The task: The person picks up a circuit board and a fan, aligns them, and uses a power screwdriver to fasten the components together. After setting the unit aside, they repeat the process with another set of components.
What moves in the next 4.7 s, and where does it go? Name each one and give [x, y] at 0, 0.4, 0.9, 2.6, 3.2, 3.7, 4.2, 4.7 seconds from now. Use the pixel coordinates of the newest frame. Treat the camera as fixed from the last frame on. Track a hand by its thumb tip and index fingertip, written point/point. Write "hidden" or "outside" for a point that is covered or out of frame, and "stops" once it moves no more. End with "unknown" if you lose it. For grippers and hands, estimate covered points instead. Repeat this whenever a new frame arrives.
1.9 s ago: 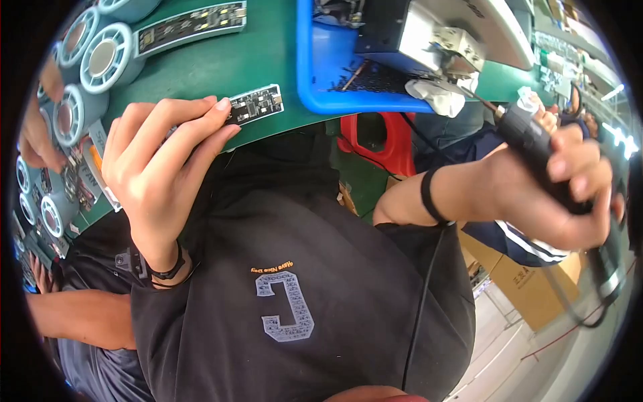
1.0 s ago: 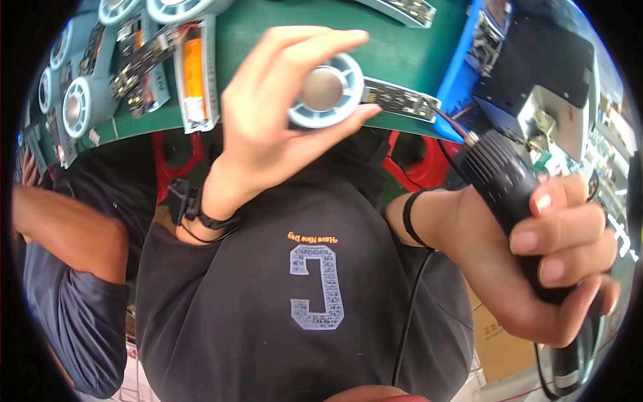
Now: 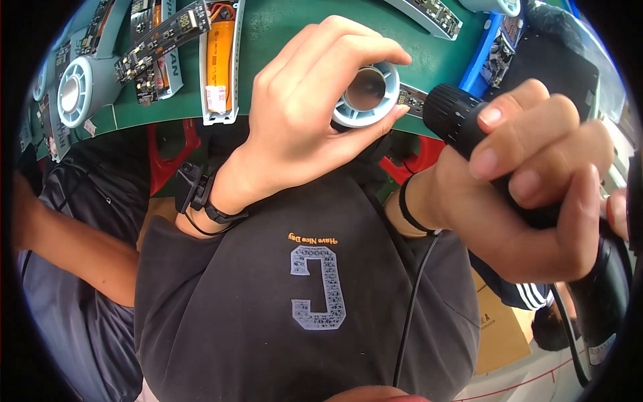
black electric screwdriver: [522, 176] [566, 187] [573, 219] [520, 208] [512, 213] [553, 268] [498, 267] [375, 176]
light blue handheld fan with circuit board: [390, 96] [400, 97] [373, 85] [393, 99] [385, 91] [380, 86] [386, 15] hidden
light blue handheld fan with circuit board: [417, 8] [417, 8] [417, 8] [417, 8] [417, 8] [417, 8] outside hidden
left hand: [378, 99]/[396, 52] [400, 105]/[409, 60] [368, 94]/[384, 44] [386, 73]/[416, 47] unknown
right hand: [589, 211]/[574, 178] [600, 217]/[593, 188] [594, 235]/[583, 230] [576, 292]/[601, 269] [571, 260]/[602, 253] [579, 253]/[607, 246] [485, 243]/[510, 243] [349, 156]/[377, 154]

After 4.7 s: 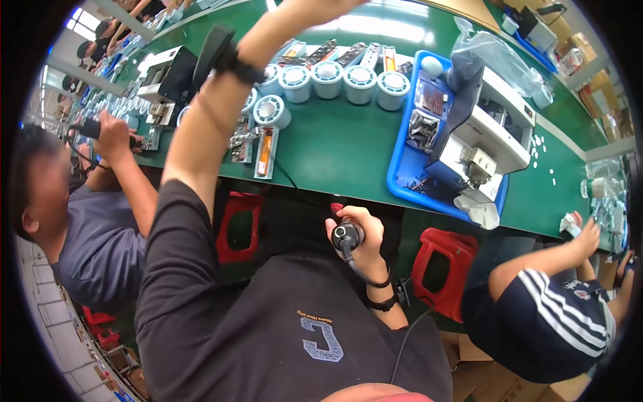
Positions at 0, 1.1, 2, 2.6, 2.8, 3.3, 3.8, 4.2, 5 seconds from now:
black electric screwdriver: [348, 235] [405, 258] [407, 207] [412, 196] [409, 194] [404, 199] [409, 214] [372, 165] [438, 187]
light blue handheld fan with circuit board: [394, 80] [366, 130] [333, 164] [336, 162] [338, 162] [331, 165] stops
left hand: outside [371, 158]/[377, 144] [340, 185]/[341, 172] [346, 176]/[344, 163] [345, 176]/[344, 163] [338, 175]/[343, 156] [339, 183]/[345, 162] [333, 183]/[341, 159] [332, 183]/[340, 168]
right hand: [330, 221]/[343, 214] [358, 249]/[372, 228] [398, 203]/[441, 162] [408, 204]/[447, 155] [404, 207]/[440, 157] [402, 216]/[440, 156] [462, 240]/[448, 181] [404, 158]/[376, 152] [449, 200]/[459, 159]

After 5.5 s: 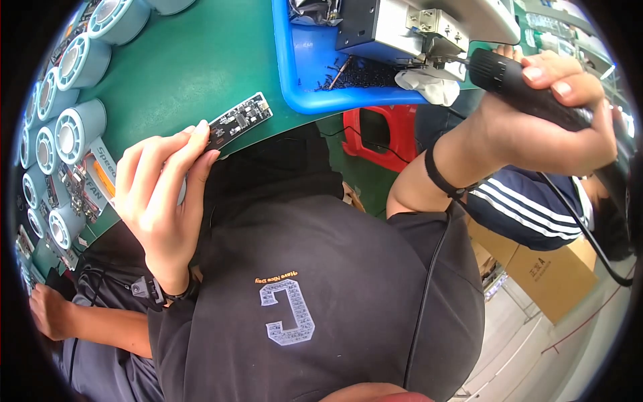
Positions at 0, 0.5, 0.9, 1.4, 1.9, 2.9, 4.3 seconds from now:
black electric screwdriver: [553, 106] [525, 76] [404, 124] [376, 119] [312, 108] [515, 110] [355, 155]
light blue handheld fan with circuit board: [199, 145] [200, 139] [203, 143] [204, 143] [211, 139] [196, 142] [205, 139]
right hand: [598, 151]/[597, 121] [583, 83]/[569, 77] [533, 176]/[508, 129] [474, 86]/[416, 46] [287, 60]/outside [586, 123]/[573, 100] [408, 158]/[404, 90]

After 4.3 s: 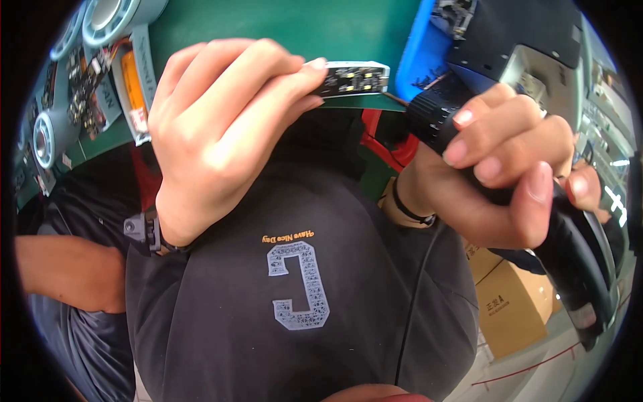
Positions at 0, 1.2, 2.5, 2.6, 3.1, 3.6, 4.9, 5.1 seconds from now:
black electric screwdriver: [517, 191] [568, 204] [498, 162] [486, 162] [444, 144] [529, 201] [494, 210] [463, 208]
light blue handheld fan with circuit board: [296, 82] [303, 80] [294, 82] [294, 81] [294, 84] [289, 73] [290, 84] [264, 92]
left hand: [292, 97]/[313, 66] [308, 86]/[280, 26] [309, 89]/[286, 34] [308, 90]/[288, 36] [304, 85]/[291, 36] [314, 78]/[288, 38] [312, 88]/[295, 30] [287, 81]/[274, 27]
right hand: [542, 208]/[584, 194] [602, 241]/[606, 222] [608, 300]/[561, 263] [609, 302]/[558, 257] [599, 170]/[503, 123] [587, 211]/[588, 169] [583, 297]/[563, 268] [582, 286]/[542, 249]

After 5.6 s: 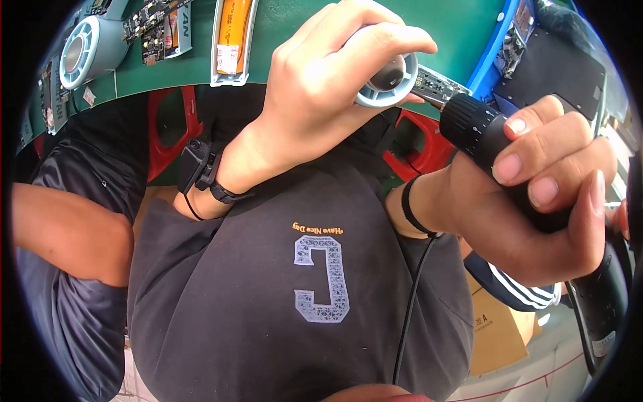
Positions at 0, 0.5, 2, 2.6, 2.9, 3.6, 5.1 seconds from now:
black electric screwdriver: [537, 191] [537, 197] [554, 163] [557, 147] [548, 185] [442, 159] [434, 123]
light blue handheld fan with circuit board: [411, 80] [409, 79] outside stops
light blue handheld fan with circuit board: [234, 22] [234, 22] outside outside [344, 41] [365, 39] [344, 75]
left hand: [426, 57]/[444, 64] [408, 55]/[434, 56] outside outside [319, 52]/[376, 13] [360, 66]/[416, 39] [355, 89]/[376, 60]
right hand: [595, 238]/[595, 215] [577, 198]/[609, 206] [535, 134]/[569, 106] [536, 119]/[573, 95] [533, 153]/[570, 124] [367, 134]/[407, 123] [429, 124]/[445, 82]

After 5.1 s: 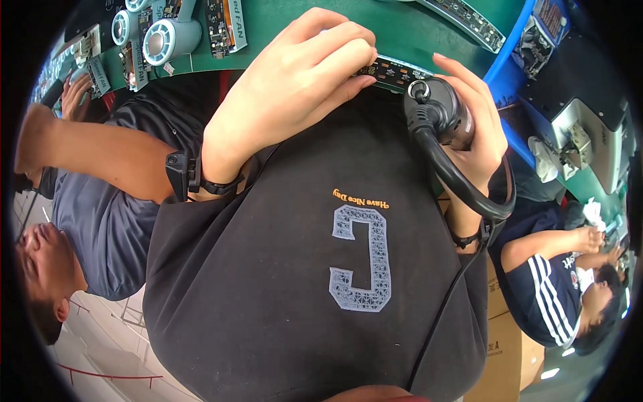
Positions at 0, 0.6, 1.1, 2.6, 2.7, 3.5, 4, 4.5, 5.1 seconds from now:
black electric screwdriver: [440, 113] [437, 106] [460, 88] [600, 258] [600, 258] [566, 209] [563, 188] [557, 193] [593, 264]
light blue handheld fan with circuit board: [372, 66] [378, 67] [388, 69] [391, 52] [392, 53] [401, 60] [402, 60] [400, 60] [391, 53]
left hand: [364, 78]/[374, 56] [390, 60]/[401, 49] [395, 67]/[400, 61] [400, 68]/[416, 51] unknown
right hand: [442, 115]/[445, 75] [428, 112]/[435, 75] [420, 89]/[440, 73] [620, 268]/[621, 247] [617, 268]/[604, 233] [594, 243]/[591, 196] [599, 204]/[570, 158] [592, 174]/[585, 133] [612, 269]/[600, 247]

